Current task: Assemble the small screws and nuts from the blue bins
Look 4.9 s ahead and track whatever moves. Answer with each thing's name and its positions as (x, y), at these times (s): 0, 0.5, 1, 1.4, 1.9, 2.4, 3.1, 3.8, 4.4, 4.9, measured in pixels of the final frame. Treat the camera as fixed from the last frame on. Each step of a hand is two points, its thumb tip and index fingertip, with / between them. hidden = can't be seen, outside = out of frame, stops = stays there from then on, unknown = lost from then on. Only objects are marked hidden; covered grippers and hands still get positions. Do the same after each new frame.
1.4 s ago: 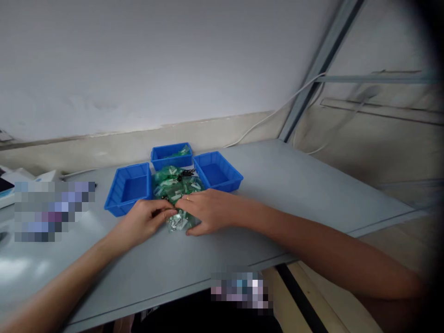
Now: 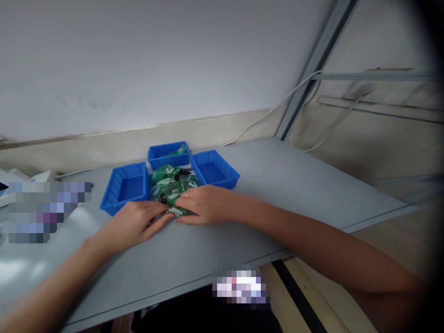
small green plastic bag of hardware: (176, 211) (170, 211) (171, 208) (170, 211) (170, 213) (169, 210) (168, 213) (167, 213) (166, 209) (165, 203)
left hand: (171, 217)/(167, 222) (171, 218)/(168, 213) (168, 214)/(165, 216) (167, 217)/(164, 217) (172, 220)/(172, 210) (172, 218)/(167, 213) (166, 217)/(171, 205) (165, 219)/(167, 214) (171, 215)/(166, 214) (166, 209)/(164, 208)
right hand: (178, 220)/(182, 210) (177, 215)/(178, 208) (176, 215)/(174, 206) (177, 214)/(174, 205) (176, 213)/(179, 208) (177, 210)/(175, 200) (176, 210)/(180, 207) (177, 213)/(177, 209) (176, 210)/(176, 208) (173, 211)/(175, 205)

